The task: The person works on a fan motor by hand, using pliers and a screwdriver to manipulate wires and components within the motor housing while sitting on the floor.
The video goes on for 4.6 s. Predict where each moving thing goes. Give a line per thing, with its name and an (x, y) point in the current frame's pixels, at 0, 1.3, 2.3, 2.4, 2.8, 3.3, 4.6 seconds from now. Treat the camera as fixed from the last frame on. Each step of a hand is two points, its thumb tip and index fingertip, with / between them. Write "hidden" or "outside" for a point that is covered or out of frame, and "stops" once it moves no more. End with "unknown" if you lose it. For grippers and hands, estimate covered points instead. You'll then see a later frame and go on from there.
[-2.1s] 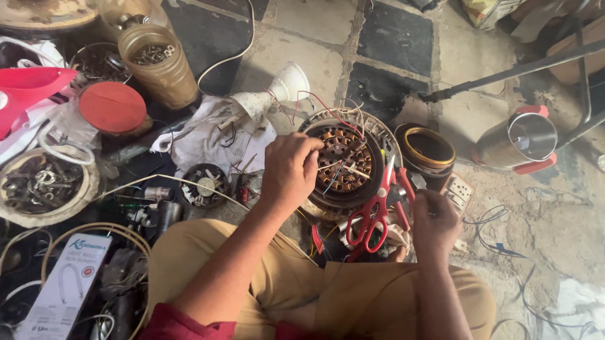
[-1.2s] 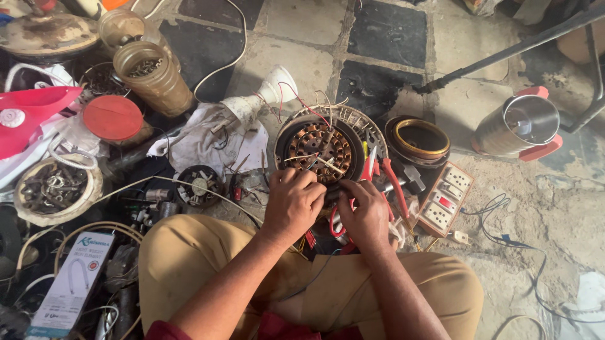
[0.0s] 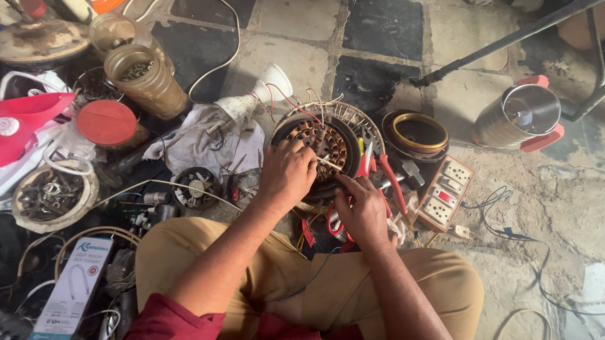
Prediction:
small black sandpaper piece: hidden hidden hidden hidden (376, 178) (384, 188) (362, 176)
left hand: (315, 162)/(309, 162) (319, 177)/(312, 176) (326, 164)/(320, 166) (327, 161)/(321, 161) (293, 177)/(291, 162) (327, 200)/(326, 188) (325, 184)/(318, 164)
right hand: (338, 193)/(339, 174) (339, 194)/(340, 173) (338, 195)/(340, 173) (339, 194)/(341, 174) (376, 184)/(386, 175) (389, 179)/(386, 172) (353, 180)/(360, 176)

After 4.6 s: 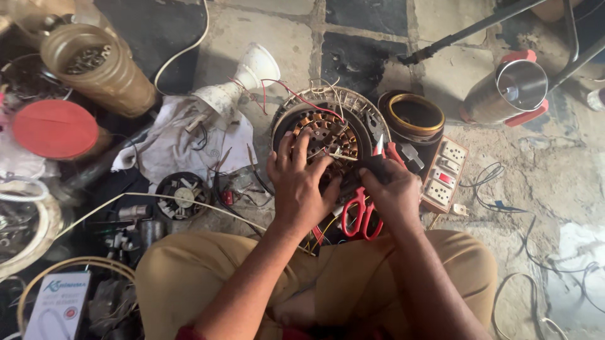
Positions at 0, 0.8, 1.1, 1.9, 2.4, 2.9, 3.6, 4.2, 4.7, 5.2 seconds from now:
small black sandpaper piece: (372, 168) (359, 164) (375, 158) (377, 178) (371, 179) (434, 207) (367, 178) (391, 182) (386, 173) (373, 172)
left hand: (338, 181)/(329, 159) (341, 183)/(330, 163) (342, 183)/(330, 160) (345, 185)/(348, 169) (344, 187)/(348, 172) (364, 202)/(353, 164) (356, 198)/(354, 163) (338, 192)/(353, 162) (353, 197)/(353, 163) (351, 199)/(354, 163)
right hand: (364, 173)/(369, 167) (347, 168)/(358, 160) (359, 159)/(366, 153) (366, 184)/(364, 182) (358, 177)/(361, 173) (426, 202)/(422, 196) (370, 173)/(375, 168) (389, 177)/(392, 167) (377, 176)/(378, 160) (364, 177)/(371, 158)

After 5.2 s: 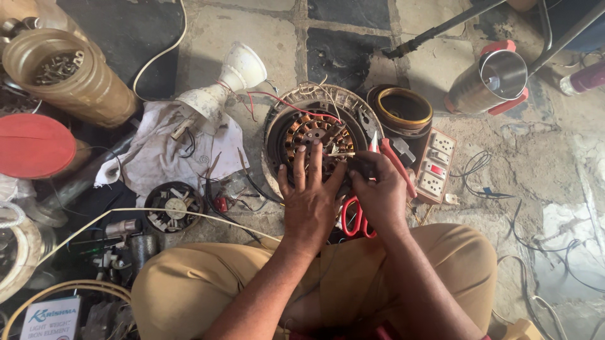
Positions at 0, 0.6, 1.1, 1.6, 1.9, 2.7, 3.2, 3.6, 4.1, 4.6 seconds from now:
small black sandpaper piece: (361, 169) (394, 163) (363, 170) (388, 164) (361, 165) (366, 167) (383, 170) (365, 167) (367, 166) (407, 170)
right hand: (353, 174)/(359, 155) (382, 166)/(385, 148) (356, 178)/(356, 164) (375, 166)/(387, 149) (356, 172)/(360, 162) (356, 171)/(358, 166) (374, 171)/(372, 161) (354, 172)/(356, 159) (360, 172)/(366, 161) (394, 174)/(396, 166)

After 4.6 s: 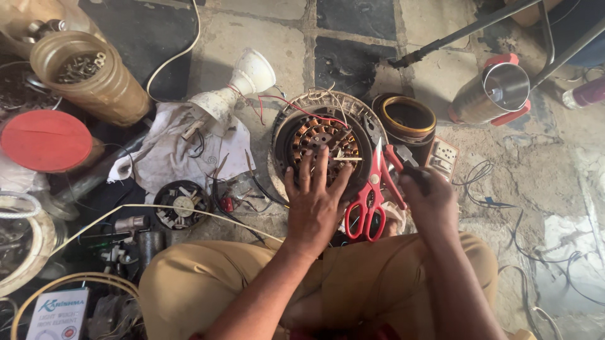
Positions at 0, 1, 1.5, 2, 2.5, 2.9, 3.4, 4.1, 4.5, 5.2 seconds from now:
small black sandpaper piece: (415, 177) (435, 182) (409, 191) (395, 191) (385, 192) (382, 194) (386, 197) (389, 176) (391, 188) hidden
long cream insulation sleeve: (168, 207) (168, 207) (168, 207) (168, 207) (168, 207) (168, 207) (168, 207) (168, 207) (168, 207) (158, 217)
left hand: (349, 200)/(349, 164) (318, 199)/(306, 194) (311, 200)/(304, 199) (305, 195)/(299, 192) (295, 182)/(300, 170) (297, 195)/(304, 179) (310, 196)/(312, 181) (219, 195)/(213, 184) (227, 189)/(222, 185) (271, 236)/(274, 236)
right hand: (402, 180)/(404, 172) (404, 179)/(405, 176) (380, 186)/(386, 183) (373, 190)/(381, 168) (367, 195)/(376, 171) (368, 196)/(375, 175) (375, 198)/(375, 174) (377, 179)/(388, 162) (373, 185)/(381, 158) (389, 187)/(400, 170)

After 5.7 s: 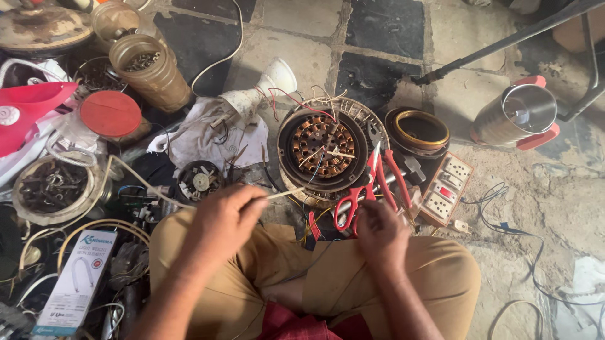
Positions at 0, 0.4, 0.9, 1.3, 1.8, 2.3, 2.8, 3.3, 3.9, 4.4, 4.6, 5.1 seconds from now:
red-handled scissors: (363, 192) (363, 192) (363, 192) (363, 192) (363, 192) (360, 184) (366, 198) (360, 202) (333, 246) (332, 248) (331, 248) (325, 256)
long cream insulation sleeve: (170, 199) (198, 220) (196, 216) (191, 212) (187, 206) (194, 216) (194, 218) (197, 218) (186, 183) (185, 179) (186, 177) (186, 204)
short cream sleeve piece: hidden hidden hidden hidden hidden hidden hidden hidden hidden (316, 196) (316, 198) (297, 205)
left hand: (266, 203)/(262, 200) (323, 199)/(324, 198) (296, 203)/(297, 201) (289, 206)/(291, 207) (296, 205)/(298, 205) (307, 204)/(308, 206) (308, 198)/(307, 202) (309, 200)/(311, 204) (305, 200)/(306, 201) (302, 207)/(305, 207) (300, 209)/(304, 209) (298, 218)/(290, 208)
right hand: (365, 211)/(367, 202) (332, 208)/(326, 205) (370, 203)/(381, 191) (367, 180)/(379, 168) (369, 129)/(369, 122) (345, 210)/(360, 211) (345, 208)/(356, 208) (354, 214)/(356, 199) (334, 281)/(351, 243) (332, 280)/(347, 242) (330, 283)/(344, 244) (328, 288)/(340, 250)

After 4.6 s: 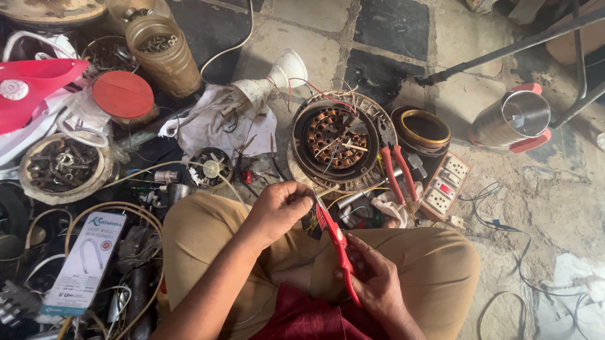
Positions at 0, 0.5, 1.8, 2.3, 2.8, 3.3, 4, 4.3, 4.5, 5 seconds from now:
red-handled scissors: (338, 241) (331, 249) (323, 288) stops
long cream insulation sleeve: (199, 164) (199, 191) stops
short cream sleeve piece: (327, 191) (312, 197) (331, 199) (328, 175) hidden hidden hidden hidden hidden hidden
left hand: (311, 202)/(314, 201) (313, 210)/(304, 199) (332, 204)/(329, 203) (329, 179)/(318, 175) (338, 166)/(336, 158) (348, 161)/(347, 161) stops
right hand: (337, 274)/(351, 237) (333, 280)/(345, 243) (338, 232)/(348, 202) (357, 205)/(359, 192) (345, 170)/(343, 157) (364, 164)/(369, 171) (362, 172)/(365, 168) (372, 182)/(377, 170) (367, 179)/(370, 173) (364, 181)/(367, 174)

